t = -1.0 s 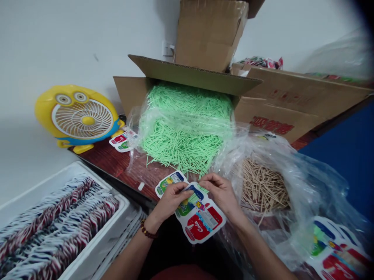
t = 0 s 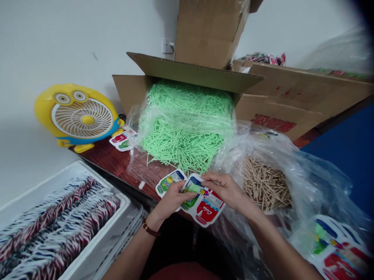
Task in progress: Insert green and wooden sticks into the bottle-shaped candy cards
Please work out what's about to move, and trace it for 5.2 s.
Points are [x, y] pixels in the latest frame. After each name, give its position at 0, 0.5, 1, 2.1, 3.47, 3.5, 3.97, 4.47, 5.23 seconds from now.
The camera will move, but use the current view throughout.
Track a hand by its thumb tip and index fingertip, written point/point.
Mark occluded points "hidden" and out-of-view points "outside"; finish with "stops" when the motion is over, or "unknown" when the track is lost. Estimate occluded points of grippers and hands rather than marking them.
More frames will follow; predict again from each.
bottle-shaped candy card: [202, 200] [200, 197] [192, 199] [201, 199] [193, 203] [193, 202] [206, 206] [218, 212] [228, 232]
bunch of green sticks: [193, 188] [192, 187] hidden hidden [185, 191] [185, 190] [198, 194] [210, 198] [218, 214]
single green stick: hidden hidden hidden hidden [224, 198] [226, 200] outside outside hidden
left hand: [199, 195]/[198, 190] [198, 195]/[197, 189] [194, 200]/[198, 194] [198, 196]/[198, 199] [192, 199]/[191, 193] [191, 198]/[190, 192] [206, 206]/[201, 194] [218, 211]/[214, 199] [231, 225]/[224, 215]
right hand: [203, 182]/[199, 184] [202, 183]/[196, 181] [207, 209]/[194, 206] [200, 187]/[197, 192] [230, 181]/[228, 183] [232, 182]/[230, 184] [330, 270]/[325, 275] outside unknown

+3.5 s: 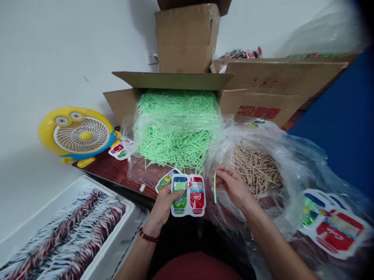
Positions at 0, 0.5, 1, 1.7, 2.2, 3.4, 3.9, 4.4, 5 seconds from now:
bottle-shaped candy card: [188, 195] [200, 197] [211, 201] [220, 216] [229, 235] [225, 235] [220, 227] [216, 219] [215, 224]
bunch of green sticks: [180, 185] [193, 187] [203, 189] [210, 202] hidden hidden hidden hidden hidden
single green stick: [215, 187] [321, 270] outside hidden hidden hidden hidden hidden hidden
left hand: [185, 192]/[186, 187] [200, 196]/[196, 187] [211, 200]/[207, 189] [221, 208]/[217, 202] [233, 225]/[225, 208] [231, 225]/[227, 230] [224, 218]/[220, 220] [218, 212]/[215, 214] [219, 214]/[216, 215]
right hand: [217, 171]/[218, 173] [310, 234]/[308, 240] outside unknown

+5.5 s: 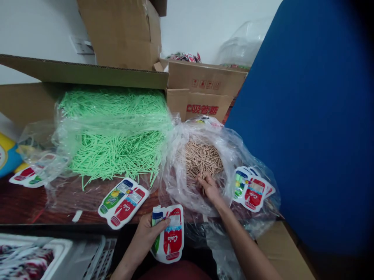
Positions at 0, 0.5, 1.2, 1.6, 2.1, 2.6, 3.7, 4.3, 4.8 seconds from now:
bottle-shaped candy card: [168, 233] [168, 233] [168, 234] [168, 234] [169, 235] [168, 235] [180, 241] [173, 219] [173, 214]
bunch of wooden sticks: [203, 179] [201, 183] [206, 186] [208, 186] [212, 185] [211, 177] [198, 199] [180, 206] [181, 203]
left hand: [171, 220]/[172, 220] [173, 220]/[171, 221] [172, 221]/[171, 224] [172, 221]/[171, 223] [174, 222]/[173, 223] [173, 222]/[173, 222] [183, 226]/[184, 222] [178, 209]/[179, 205] [174, 208]/[172, 203]
right hand: [200, 177]/[199, 177] [199, 184]/[198, 183] [207, 189]/[206, 190] [207, 184]/[205, 183] [208, 181]/[207, 180] [208, 174]/[208, 176] [196, 194]/[194, 193] [185, 203]/[176, 195] [177, 216]/[176, 203]

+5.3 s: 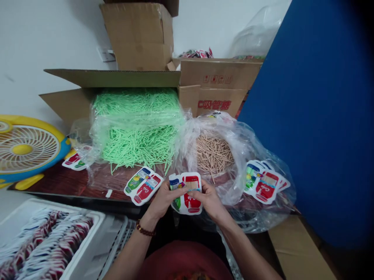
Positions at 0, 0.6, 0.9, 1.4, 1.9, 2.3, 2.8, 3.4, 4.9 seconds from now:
bottle-shaped candy card: [186, 194] [188, 193] [184, 196] [183, 198] [187, 202] [188, 205] [189, 206] [195, 199] [261, 187]
bunch of wooden sticks: [192, 185] [194, 185] [191, 188] [189, 189] [194, 194] [196, 197] [197, 200] [205, 192] hidden
single wooden stick: hidden hidden hidden hidden [204, 165] [201, 173] hidden hidden hidden
left hand: [188, 188]/[186, 186] [193, 190]/[191, 187] [193, 192]/[189, 188] [189, 191]/[186, 188] [194, 197]/[194, 191] [194, 200]/[194, 194] [195, 200]/[194, 195] [202, 197]/[201, 194] [192, 192]/[193, 197]
right hand: [189, 194]/[188, 183] [196, 193]/[198, 194] [206, 184]/[205, 187] [213, 159]/[212, 162] [207, 160]/[207, 154] [201, 170]/[202, 166] [205, 183]/[201, 190] [208, 197]/[204, 190] [268, 181]/[267, 183]

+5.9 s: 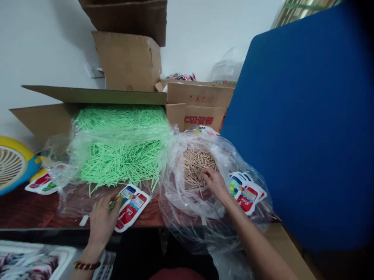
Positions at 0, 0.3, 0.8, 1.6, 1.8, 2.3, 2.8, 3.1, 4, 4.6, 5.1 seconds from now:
bottle-shaped candy card: [129, 207] [128, 208] [128, 207] [123, 206] [118, 205] [114, 205] [117, 208] [115, 209] [116, 212] [110, 218] [108, 219]
left hand: [121, 199]/[120, 195] [119, 198]/[118, 193] [121, 195]/[121, 193] [116, 193]/[114, 198] [114, 193]/[114, 195] [111, 195]/[111, 198] [112, 199]/[113, 201] [111, 201]/[112, 204] [110, 205]/[114, 204] [105, 210]/[109, 210] [102, 212]/[107, 211]
right hand: [205, 175]/[202, 176] [193, 162]/[190, 163] [147, 165]/[147, 168] [145, 161]/[145, 163] [145, 161]/[147, 163] [151, 165]/[147, 168] [148, 167]/[147, 169] [148, 165]/[147, 167] [143, 174]/[142, 174] [146, 181]/[142, 184] [142, 171]/[141, 171]

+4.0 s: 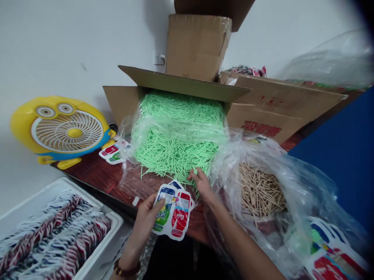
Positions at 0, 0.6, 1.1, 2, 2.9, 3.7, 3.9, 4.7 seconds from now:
bottle-shaped candy card: [172, 212] [167, 215] [166, 216] [169, 219] [188, 230] [205, 252] [213, 258] [224, 273]
bunch of green sticks: [195, 172] [195, 170] [195, 168] [198, 173] [203, 188] [209, 206] [222, 200] hidden
left hand: [167, 200]/[166, 198] [161, 204]/[161, 202] [160, 204]/[160, 202] [162, 207]/[163, 204] [183, 208]/[182, 208] [202, 218]/[194, 226] [206, 225]/[201, 235] [214, 231]/[212, 239]
right hand: [193, 174]/[191, 173] [194, 182]/[189, 183] [192, 170]/[190, 169] [194, 175]/[192, 175] [200, 187]/[198, 187] [209, 215]/[207, 216] [220, 206]/[217, 206] unknown

